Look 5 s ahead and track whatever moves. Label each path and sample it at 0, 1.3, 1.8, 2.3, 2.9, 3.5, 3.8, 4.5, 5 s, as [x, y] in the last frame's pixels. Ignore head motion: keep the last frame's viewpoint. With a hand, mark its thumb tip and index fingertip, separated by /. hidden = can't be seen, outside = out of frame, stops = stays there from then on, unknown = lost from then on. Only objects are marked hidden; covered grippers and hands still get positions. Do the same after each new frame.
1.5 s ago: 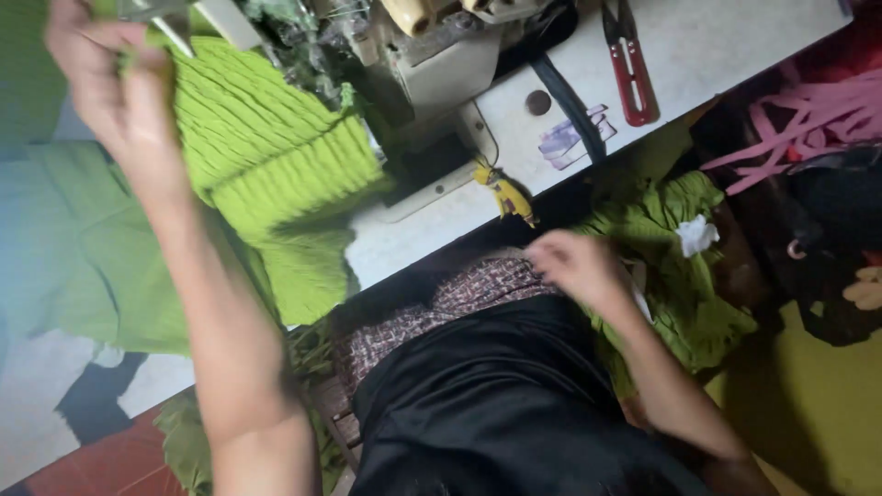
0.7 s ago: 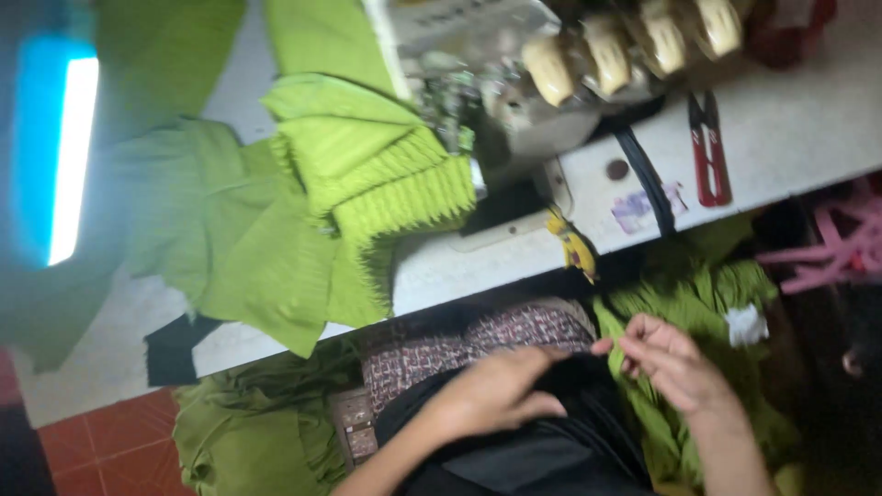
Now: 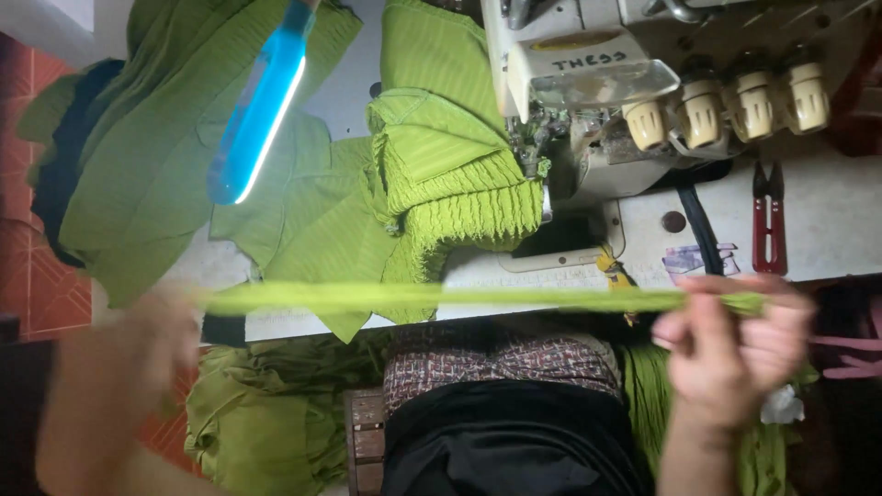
green ribbed garment with smocked panel: [400, 193] [400, 193] [400, 193] [405, 189] [412, 205] [409, 202] [438, 188] [425, 208] [427, 210]
green fabric strap: [455, 296] [322, 198] [324, 192] [329, 188] [332, 191] [333, 195] [306, 195] [315, 209] [315, 205]
left hand: [188, 320]/[203, 337] [514, 310]/[501, 315] [514, 305]/[481, 304] [480, 283]/[460, 285] [512, 280]/[496, 281] [512, 280]/[500, 280] [437, 189]/[426, 174] [528, 319]/[535, 309] [525, 308]/[530, 293]
right hand: [701, 302]/[738, 283] [565, 328]/[561, 281] [529, 292]/[524, 312] [519, 230]/[546, 241] [515, 303]/[507, 266] [524, 287]/[509, 273] [535, 280]/[527, 282] [544, 286]/[528, 266] [557, 280]/[558, 316]

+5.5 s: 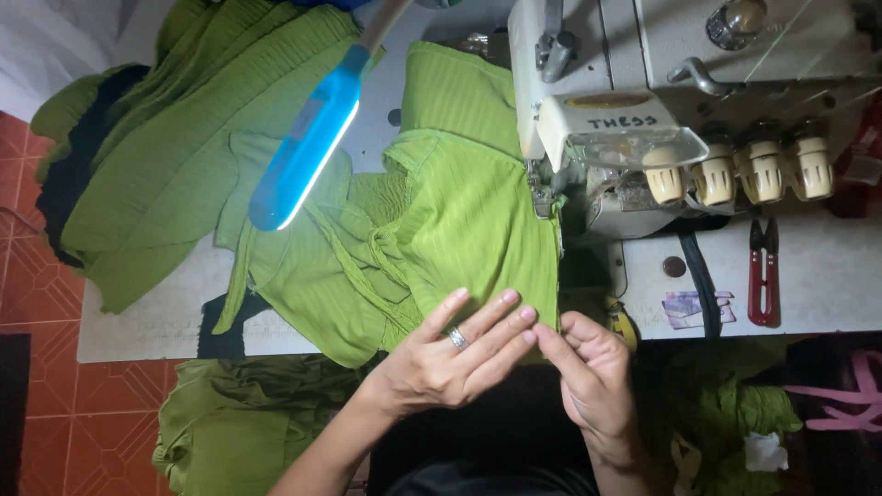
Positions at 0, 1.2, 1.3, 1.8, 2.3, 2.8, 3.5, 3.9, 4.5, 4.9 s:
green ribbed garment with smocked panel: [441, 234] [371, 187] [367, 199] [345, 257] [305, 274] [323, 301] [364, 294] [368, 292] [440, 264] [410, 266]
green fabric strap: [331, 241] [232, 259] [232, 259] [232, 259] [232, 259] [232, 259] [348, 404] hidden hidden hidden
red thread snips: [763, 273] [756, 261] [764, 262] [539, 255] [814, 290] [797, 280] stops
left hand: [520, 357]/[537, 331] [476, 194]/[514, 155] [478, 181]/[498, 138] [463, 247]/[453, 205] [476, 351]/[389, 251] [385, 393]/[432, 350] [171, 241]/[149, 218] [531, 355]/[526, 345] [436, 227]/[404, 171] [507, 252]/[518, 207]
right hand: [543, 332]/[537, 336] [752, 275]/[774, 266] [775, 282]/[777, 284] [548, 245]/[551, 237] [785, 296]/[811, 283] [606, 375]/[592, 372] [623, 312]/[624, 296] [608, 317]/[549, 279] [507, 297]/[496, 278] [539, 287]/[523, 265]

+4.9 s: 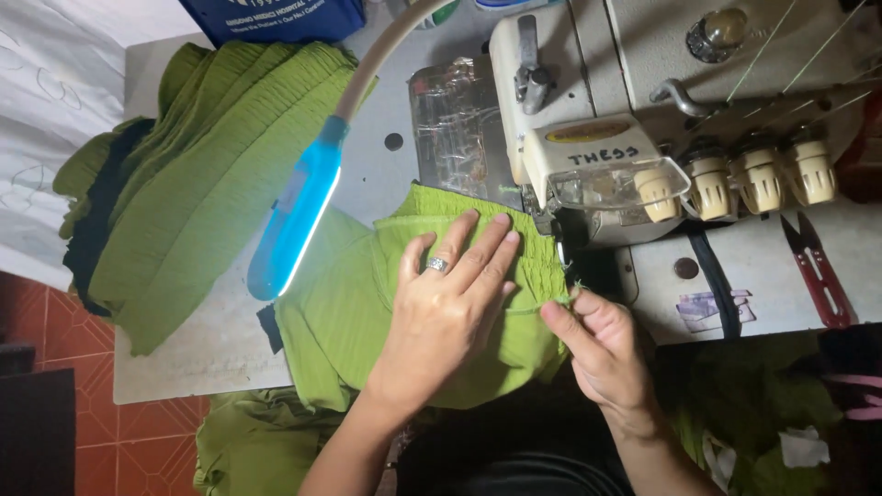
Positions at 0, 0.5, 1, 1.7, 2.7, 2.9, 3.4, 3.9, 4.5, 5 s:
green ribbed garment with smocked panel: [413, 303] [445, 305] [457, 311] [452, 320] [462, 320] [474, 322] [467, 326] [453, 320] [430, 294] [426, 285]
left hand: [509, 279]/[516, 235] [472, 277]/[435, 252] [467, 306]/[457, 284] [457, 332]/[462, 270] [494, 271]/[503, 265] [492, 268]/[497, 259] [511, 260]/[496, 243] [513, 225]/[509, 234] [524, 263]/[528, 264] [531, 285]/[544, 282]
right hand: [546, 309]/[529, 287] [507, 335]/[538, 309] [502, 325]/[494, 310] [522, 344]/[549, 288] [568, 333]/[581, 339] [585, 335]/[596, 350] [570, 328]/[567, 332] [571, 345]/[567, 348] [561, 347]/[561, 339] [557, 345]/[560, 342]

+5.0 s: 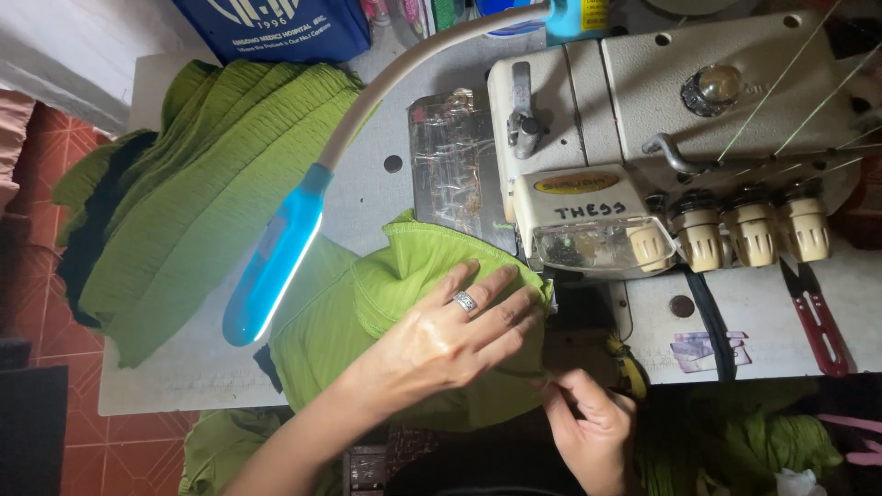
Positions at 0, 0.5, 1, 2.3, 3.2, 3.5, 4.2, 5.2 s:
green ribbed garment with smocked panel: [407, 317] [408, 320] [435, 337] [423, 307] [444, 285] [395, 291] [423, 280] [410, 265]
left hand: [509, 325]/[523, 322] [512, 307]/[543, 285] [498, 218]/[498, 200] [542, 360]/[553, 320] [355, 316]/[298, 304] [96, 263]/[94, 296] [521, 395]/[536, 379] [487, 415]/[503, 408]
right hand: [539, 381]/[542, 379] [555, 382]/[557, 379] [557, 375]/[561, 374] [555, 369]/[549, 365] [528, 382]/[562, 399] [517, 376]/[563, 372] [527, 407]/[550, 377] [663, 463]/[669, 463]

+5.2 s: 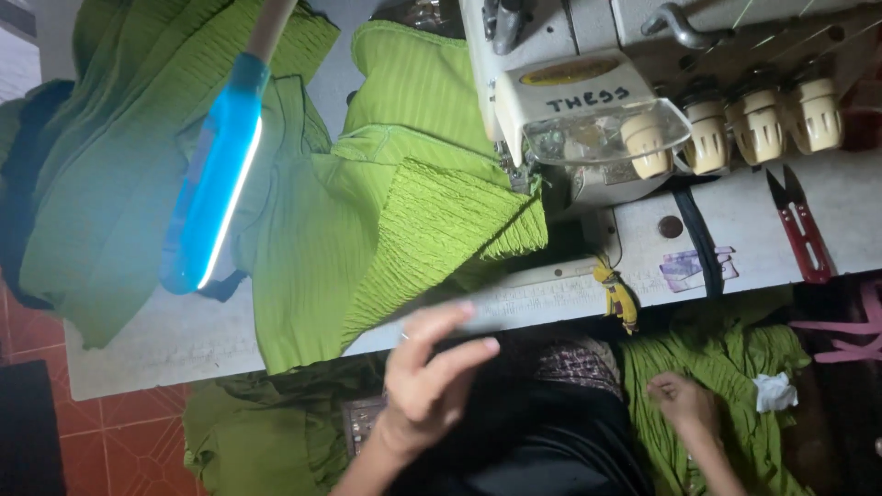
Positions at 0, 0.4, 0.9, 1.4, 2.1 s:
green fabric strap: hidden [614, 408] [429, 344] [375, 267] [330, 249]
left hand: [473, 352]/[489, 343] [582, 465]/[588, 402] [228, 389]/[254, 373] [228, 212]/[203, 159] [503, 299]/[486, 310]
right hand: [646, 387]/[652, 386] [626, 435]/[606, 413] [627, 326]/[591, 309] [535, 303]/[538, 284] [614, 285]/[533, 300]

